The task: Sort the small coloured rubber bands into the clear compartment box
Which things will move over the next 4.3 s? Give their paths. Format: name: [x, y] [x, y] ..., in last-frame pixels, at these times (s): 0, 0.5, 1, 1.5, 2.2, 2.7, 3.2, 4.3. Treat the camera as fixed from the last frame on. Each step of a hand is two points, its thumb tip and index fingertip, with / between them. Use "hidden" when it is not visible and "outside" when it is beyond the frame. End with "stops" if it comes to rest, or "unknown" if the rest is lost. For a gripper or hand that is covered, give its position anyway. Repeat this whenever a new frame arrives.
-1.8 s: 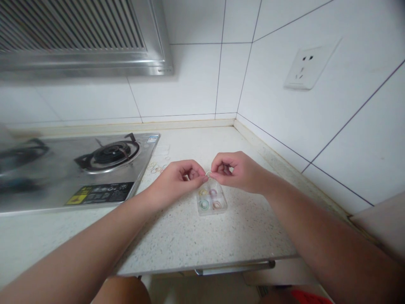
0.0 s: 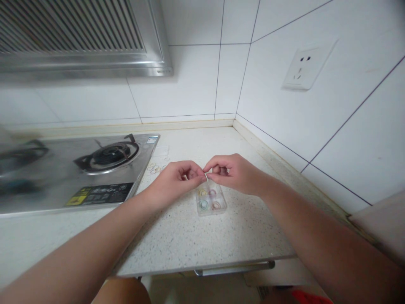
pale green rubber band: [206, 177] [208, 173] [206, 173] [205, 176] [206, 173] [213, 172] [215, 171] [211, 168]
left hand: [206, 178]/[203, 181] [205, 178]/[203, 180] [203, 168]/[201, 185] [204, 170]/[199, 186] [204, 172]/[200, 184] [203, 173]/[204, 183] stops
right hand: [207, 177]/[205, 175] [211, 174]/[213, 174] [211, 177]/[212, 176] [210, 180]/[210, 178] [208, 176]/[212, 176] [211, 173]/[213, 174] [215, 173]/[211, 175] [212, 173]/[213, 172]

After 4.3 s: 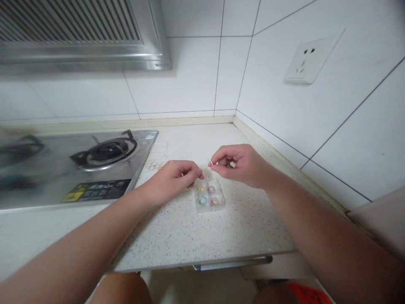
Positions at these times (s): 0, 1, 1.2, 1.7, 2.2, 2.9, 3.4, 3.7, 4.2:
right hand: [211, 169]/[212, 168] [213, 167]/[209, 167] [214, 167]/[208, 167] [218, 167]/[209, 168] [219, 166]/[209, 168] [219, 165]/[211, 169] [214, 165]/[209, 167] stops

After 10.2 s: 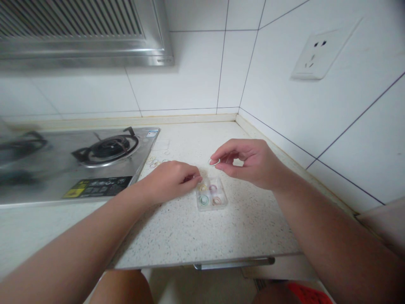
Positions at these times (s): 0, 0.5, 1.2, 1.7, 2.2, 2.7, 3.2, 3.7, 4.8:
pale green rubber band: [215, 162] [215, 163] [217, 165] [217, 164] [216, 164] [204, 190] hidden hidden hidden
left hand: [199, 179]/[193, 186] [200, 180]/[194, 187] [199, 180]/[192, 188] [199, 180]/[192, 187] [198, 177]/[192, 185] [196, 171]/[193, 179] [196, 171]/[192, 178] [191, 164]/[188, 170] [151, 155]/[151, 156]
right hand: [216, 168]/[212, 161] [216, 163]/[213, 161] [217, 162]/[214, 163] [217, 158]/[213, 163] [216, 159]/[212, 162] [208, 188]/[205, 188] [205, 195]/[203, 199] [216, 169]/[216, 172] [224, 163]/[223, 166]

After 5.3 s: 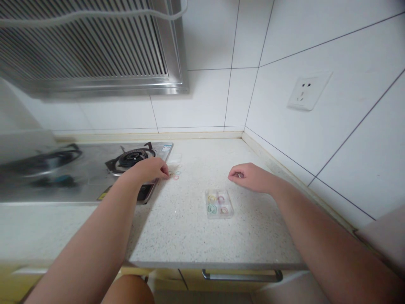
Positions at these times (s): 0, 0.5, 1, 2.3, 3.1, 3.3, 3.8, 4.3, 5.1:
left hand: [166, 177]/[167, 178] [166, 178]/[166, 178] [171, 171]/[170, 172] [191, 169]/[188, 173] [192, 173]/[190, 174] [192, 172]/[191, 174] [194, 172]/[193, 174] [196, 175]/[199, 171] [201, 174]/[201, 175]

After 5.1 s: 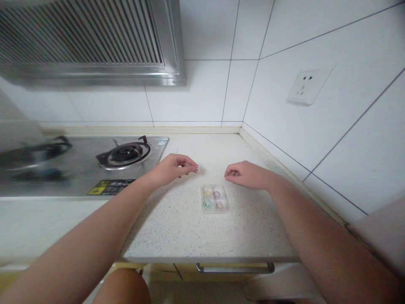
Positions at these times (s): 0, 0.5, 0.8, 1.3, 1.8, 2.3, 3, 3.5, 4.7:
pink rubber band: [197, 170] [202, 170] [208, 171] [211, 169] [210, 168] [211, 167] [210, 169] [210, 171] [211, 173]
left hand: [197, 168]/[197, 170] [203, 169]/[202, 170] [208, 171]/[208, 172] [209, 171]/[209, 172] [209, 170]/[208, 171] [208, 168]/[207, 171] [207, 165]/[212, 181] [210, 168]/[212, 183] [212, 172]/[208, 181]
right hand: [228, 179]/[227, 180] [227, 177]/[227, 179] [223, 171]/[222, 174] [214, 171]/[212, 174] [214, 170]/[213, 173] [214, 169]/[215, 172] [214, 173]/[214, 175] [215, 175]/[214, 176] [214, 177]/[213, 172]

